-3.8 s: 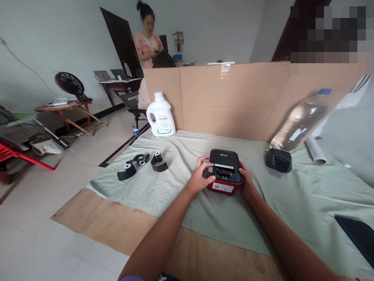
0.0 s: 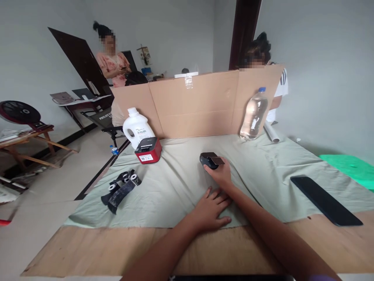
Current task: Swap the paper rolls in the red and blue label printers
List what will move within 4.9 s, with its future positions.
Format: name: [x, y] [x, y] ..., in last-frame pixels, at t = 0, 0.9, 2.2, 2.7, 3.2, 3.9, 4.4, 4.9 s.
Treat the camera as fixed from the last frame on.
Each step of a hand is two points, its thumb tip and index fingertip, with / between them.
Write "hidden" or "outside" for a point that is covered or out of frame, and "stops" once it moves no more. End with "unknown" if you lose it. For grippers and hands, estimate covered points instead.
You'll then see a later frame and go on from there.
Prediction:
black paper roll with long loose strip: hidden hidden hidden hidden [206, 165] [204, 153] [150, 180] [152, 181]
left hand: [233, 222]/[235, 199] [197, 180]/[199, 177] [201, 166]/[200, 165] [196, 166]/[200, 162] [198, 160]/[200, 156] [201, 157]/[201, 151] [153, 181]/[148, 184] [157, 180]/[152, 168]
right hand: [206, 165]/[213, 159] [200, 172]/[214, 162] [200, 176]/[212, 161] stops

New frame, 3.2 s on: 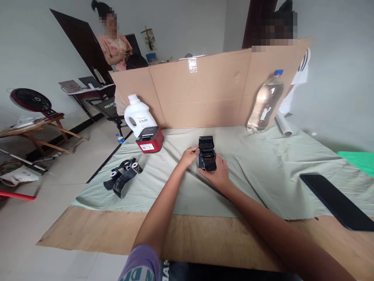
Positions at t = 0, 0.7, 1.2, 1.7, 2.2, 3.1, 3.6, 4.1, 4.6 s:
black paper roll with white core: [136, 168] [136, 168] [135, 167] [134, 165] [134, 164] [189, 151] [204, 153] [205, 156] [207, 156]
black paper roll with long loose strip: [207, 156] [205, 144] [148, 169] [151, 170] stops
left hand: [199, 151]/[202, 147] [202, 148]/[203, 142] [152, 170]/[147, 173] [156, 169]/[152, 157] [140, 163]/[137, 157] [193, 155]/[189, 152] [203, 164]/[196, 156] [212, 173]/[207, 163] [194, 161]/[193, 155]
right hand: [201, 167]/[212, 154] [200, 167]/[215, 153] [201, 167]/[214, 154] [200, 167]/[214, 153] [201, 167]/[214, 153] [193, 144]/[195, 152] [205, 152]/[200, 147] [207, 149]/[201, 148] [209, 145]/[211, 145]

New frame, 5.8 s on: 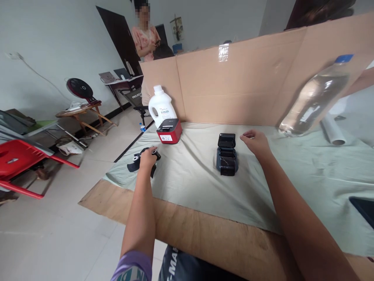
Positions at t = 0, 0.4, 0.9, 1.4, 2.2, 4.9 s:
small dark blue label printer: [227, 158] [227, 158] [227, 158] [226, 159] [228, 160] [294, 143]
right hand: [241, 137]/[243, 138] [241, 138]/[242, 138] [240, 139]/[241, 139] [233, 141]/[236, 133] [233, 144]/[231, 143] [277, 148]/[291, 142]

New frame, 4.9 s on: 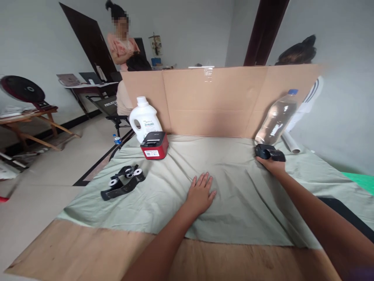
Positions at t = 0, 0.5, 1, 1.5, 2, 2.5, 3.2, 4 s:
red and black label printer: [154, 145] [155, 145] [162, 142] [217, 165] [214, 168] stops
left hand: [215, 192]/[214, 179] [147, 143]/[140, 138] [153, 142]/[151, 140] [207, 181]/[201, 166] [207, 181]/[201, 167] [205, 181]/[202, 168] [198, 166]/[200, 174] [199, 171]/[201, 171]
right hand: [257, 157]/[266, 152] [200, 162]/[198, 155] [158, 151]/[173, 134] [216, 185]/[230, 157] [216, 185]/[228, 160] [216, 185]/[228, 162] [216, 186]/[227, 163] [222, 183]/[226, 164]

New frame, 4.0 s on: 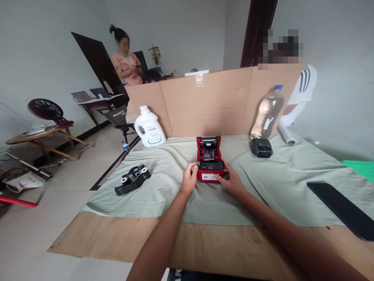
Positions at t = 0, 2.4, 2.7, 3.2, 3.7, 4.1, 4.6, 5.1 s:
black paper roll with long loose strip: [144, 173] [144, 173] [144, 173] [141, 171] [194, 154] [206, 158] [210, 162] hidden
small black paper roll with white print: [209, 155] [156, 163] [157, 166] [155, 169] stops
left hand: [195, 166]/[198, 166] [197, 166]/[202, 162] [197, 164]/[202, 161] [195, 165]/[200, 161] [197, 167]/[199, 165] [198, 170]/[198, 163] [205, 173]/[207, 169] [205, 172]/[209, 169]
right hand: [216, 175]/[220, 158] [153, 162]/[153, 160] [151, 163]/[152, 160] [143, 173]/[134, 171] [196, 153]/[191, 148] [209, 156]/[201, 154] [214, 143]/[215, 148] [220, 151]/[219, 145]

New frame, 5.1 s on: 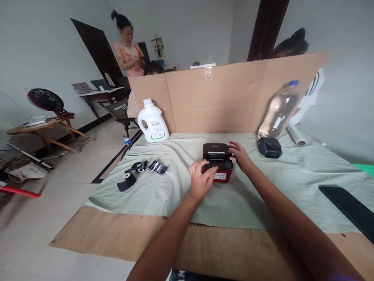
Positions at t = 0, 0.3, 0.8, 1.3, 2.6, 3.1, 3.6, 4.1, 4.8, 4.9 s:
red and black label printer: [218, 162] [218, 162] [218, 162] [217, 162] [218, 162] [176, 144] [160, 142] stops
left hand: [213, 171]/[217, 168] [209, 168]/[209, 158] [204, 164]/[207, 156] [204, 165]/[208, 159] [214, 165]/[214, 164] [171, 147]/[171, 139] [154, 143]/[156, 139] [155, 166]/[156, 161] [154, 166]/[150, 163] [155, 167]/[150, 162]
right hand: [229, 150]/[227, 142] [229, 156]/[223, 147] [228, 159]/[222, 146] [230, 156]/[225, 147] [226, 170]/[227, 154] [179, 155]/[179, 136] [159, 150]/[164, 135] [243, 175]/[242, 168] [264, 148]/[282, 142] [261, 148]/[280, 141]

